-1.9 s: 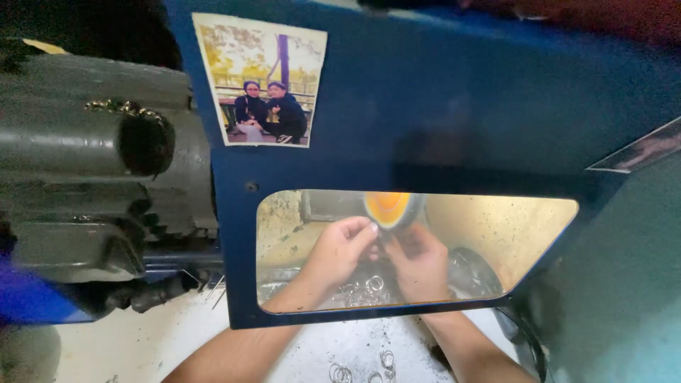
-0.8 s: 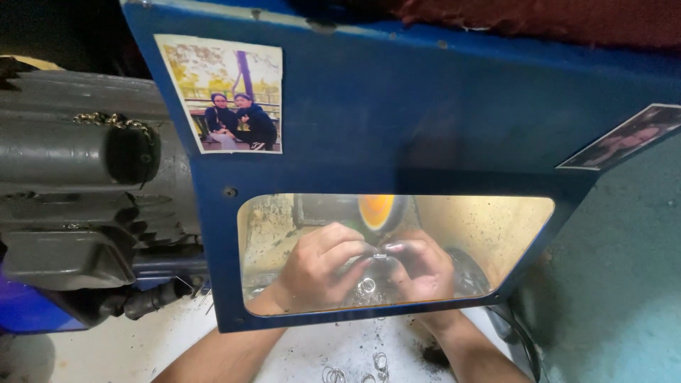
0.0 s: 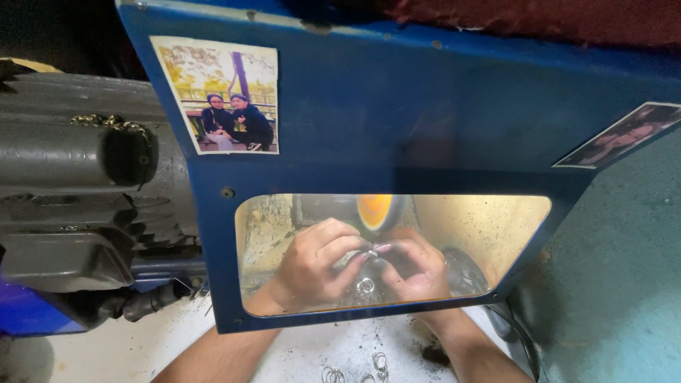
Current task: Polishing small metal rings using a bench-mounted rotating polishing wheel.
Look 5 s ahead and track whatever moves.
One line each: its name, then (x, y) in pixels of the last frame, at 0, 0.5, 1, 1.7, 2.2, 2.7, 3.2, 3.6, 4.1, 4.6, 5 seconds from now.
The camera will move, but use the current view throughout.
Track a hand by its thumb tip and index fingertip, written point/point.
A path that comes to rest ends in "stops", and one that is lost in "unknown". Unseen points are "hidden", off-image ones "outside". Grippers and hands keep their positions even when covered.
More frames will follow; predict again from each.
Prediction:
small silver ring: (373, 252) (377, 241) (378, 240) (378, 246) (373, 242) (347, 219) (348, 220) (350, 221) (352, 226) (356, 229) (354, 238)
small silver ring: (336, 377) (336, 377) (336, 377) (336, 377) (336, 377) (336, 377) (336, 377) (330, 358) (354, 294) (364, 282) (371, 272)
left hand: (366, 252)/(363, 245) (371, 251)/(374, 239) (372, 248)/(374, 239) (372, 246)/(375, 250) (374, 243)/(360, 244) (346, 215)/(346, 230) (348, 221)/(345, 231) (349, 222)/(348, 232) (351, 222)/(353, 235) (356, 228)/(357, 238) (356, 235)/(361, 241)
right hand: (375, 259)/(378, 252) (377, 247)/(379, 238) (378, 245)/(380, 236) (375, 256)/(378, 245) (376, 248)/(378, 245) (378, 275)/(364, 272) outside/(325, 364) (334, 361)/(336, 356) (356, 307)/(356, 303) (333, 351)/(340, 342) (371, 279)/(367, 280)

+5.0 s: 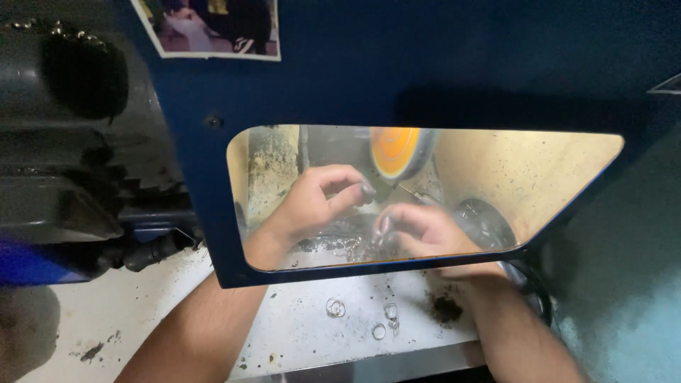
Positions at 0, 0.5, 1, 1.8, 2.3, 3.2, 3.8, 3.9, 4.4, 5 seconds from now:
small silver ring: (384, 226) (388, 205) (384, 185) (385, 184) (379, 181) (355, 169) (353, 169) stops
green polishing compound bar: (380, 193) (380, 193) (380, 193) (380, 193) (380, 193) (380, 193) (366, 193) (379, 187) (392, 192) (403, 194)
left hand: (369, 185)/(375, 191) (384, 207)/(387, 204) (387, 190)/(384, 193) (381, 185)/(384, 192) (378, 183)/(382, 189) (350, 168)/(358, 178) (346, 166)/(355, 178) (345, 164)/(352, 175) stops
right hand: (385, 233)/(380, 234) (393, 201)/(388, 204) (385, 191)/(379, 193) (381, 196)/(379, 195) (380, 186)/(380, 185) (381, 207)/(375, 181) (378, 205)/(380, 175) (388, 198)/(386, 169) (383, 192)/(383, 175) (392, 192)/(395, 170)

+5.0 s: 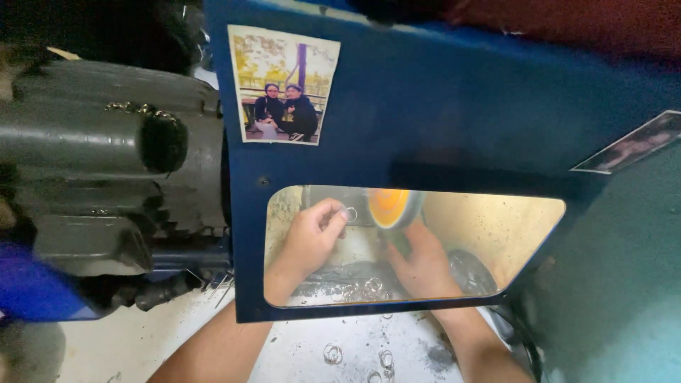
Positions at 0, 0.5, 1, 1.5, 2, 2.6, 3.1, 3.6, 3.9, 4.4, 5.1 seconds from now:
small silver ring: (350, 214) (369, 227) (374, 228) (380, 248) (377, 233) (380, 246) (375, 233) (384, 242) (382, 239) (377, 231) (379, 233)
left hand: (344, 212)/(349, 219) (364, 229)/(368, 234) (374, 232)/(376, 239) (378, 253)/(377, 237) (384, 239)/(375, 231) (380, 250)/(375, 241) (380, 237)/(378, 233) (383, 249)/(378, 242) (382, 243)/(378, 233) (378, 231)/(379, 228) (377, 235)/(381, 237)
right hand: (385, 240)/(388, 220) (376, 249)/(377, 235) (382, 233)/(375, 229) (388, 251)/(385, 243) (384, 233)/(382, 241) (382, 246)/(381, 244) (383, 233)/(374, 235) (387, 247)/(389, 236) (382, 251)/(383, 246) (382, 230)/(373, 230) (379, 244)/(377, 240)

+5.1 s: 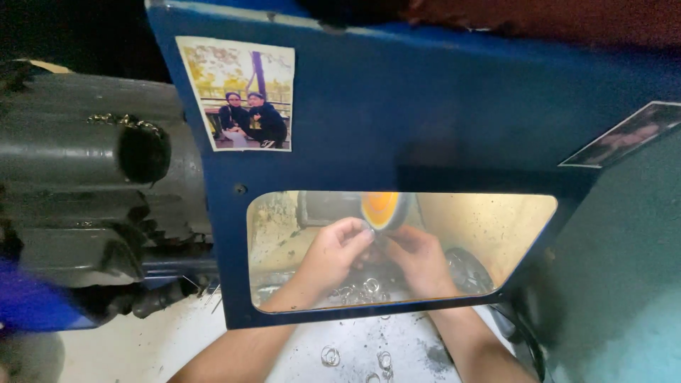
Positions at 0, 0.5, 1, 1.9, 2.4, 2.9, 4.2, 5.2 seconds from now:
small silver ring: (373, 232) (368, 227) (377, 251) (369, 235) (370, 226) (368, 227) (378, 247) (374, 233)
left hand: (372, 234)/(375, 236) (368, 229)/(371, 232) (374, 249)/(372, 246) (372, 241)/(365, 240) (371, 235)/(366, 235) (372, 238)/(369, 238) (377, 256)/(372, 242) (368, 234)/(373, 240)
right hand: (374, 243)/(372, 238) (371, 237)/(371, 231) (385, 259)/(378, 251) (375, 244)/(366, 240) (370, 231)/(364, 234) (371, 229)/(365, 236) (379, 245)/(378, 235) (368, 243)/(369, 241)

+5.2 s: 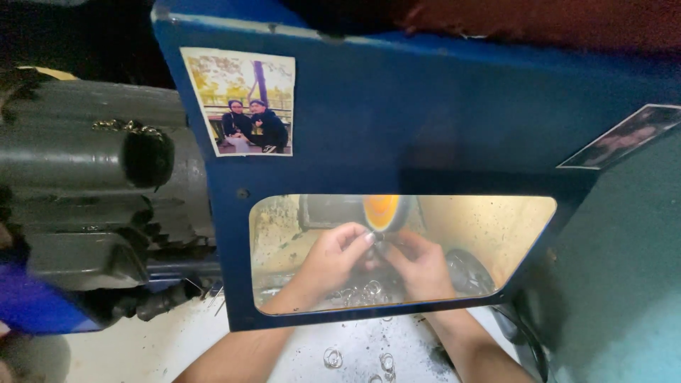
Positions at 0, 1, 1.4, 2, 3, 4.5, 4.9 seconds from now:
small silver ring: (378, 236) (372, 233) (348, 222) (349, 225) (345, 220) (374, 233) (377, 248)
green polishing compound bar: hidden hidden (364, 240) (363, 243) (392, 238) hidden hidden
left hand: (371, 237)/(377, 242) (376, 238)/(379, 243) (345, 220)/(348, 230) (344, 223)/(349, 233) (339, 218)/(345, 228) (377, 241)/(371, 234) (375, 256)/(371, 243)
right hand: (371, 246)/(373, 244) (374, 237)/(375, 248) (369, 257)/(367, 234) (375, 258)/(372, 233) (383, 249)/(385, 234) (378, 237)/(374, 244) (373, 250)/(372, 243)

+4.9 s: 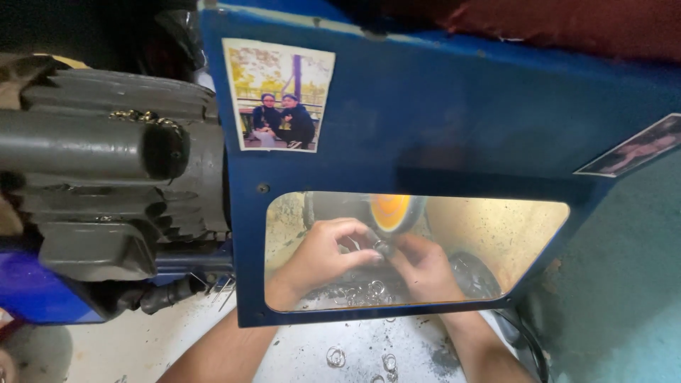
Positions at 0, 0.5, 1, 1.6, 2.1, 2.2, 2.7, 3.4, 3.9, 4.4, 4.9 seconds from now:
small silver ring: (382, 247) (376, 228) (383, 244) (375, 229) (381, 235) (381, 237) (388, 256) (378, 232) (386, 250) (382, 238) (391, 259)
left hand: (380, 255)/(376, 242) (382, 238)/(376, 228) (381, 250)/(380, 244) (380, 238)/(378, 232) (382, 236)/(385, 243) (381, 238)/(384, 245) (383, 254)/(383, 249) (382, 236)/(377, 239) (384, 251)/(380, 256) (385, 243)/(386, 248) (385, 255)/(386, 257)
right hand: (378, 250)/(377, 242) (377, 235)/(372, 238) (388, 247)/(387, 241) (383, 238)/(380, 233) (387, 246)/(381, 235) (389, 246)/(386, 233) (389, 263)/(387, 257) (377, 238)/(380, 248) (387, 253)/(386, 249) (389, 243)/(381, 240) (388, 270)/(399, 263)

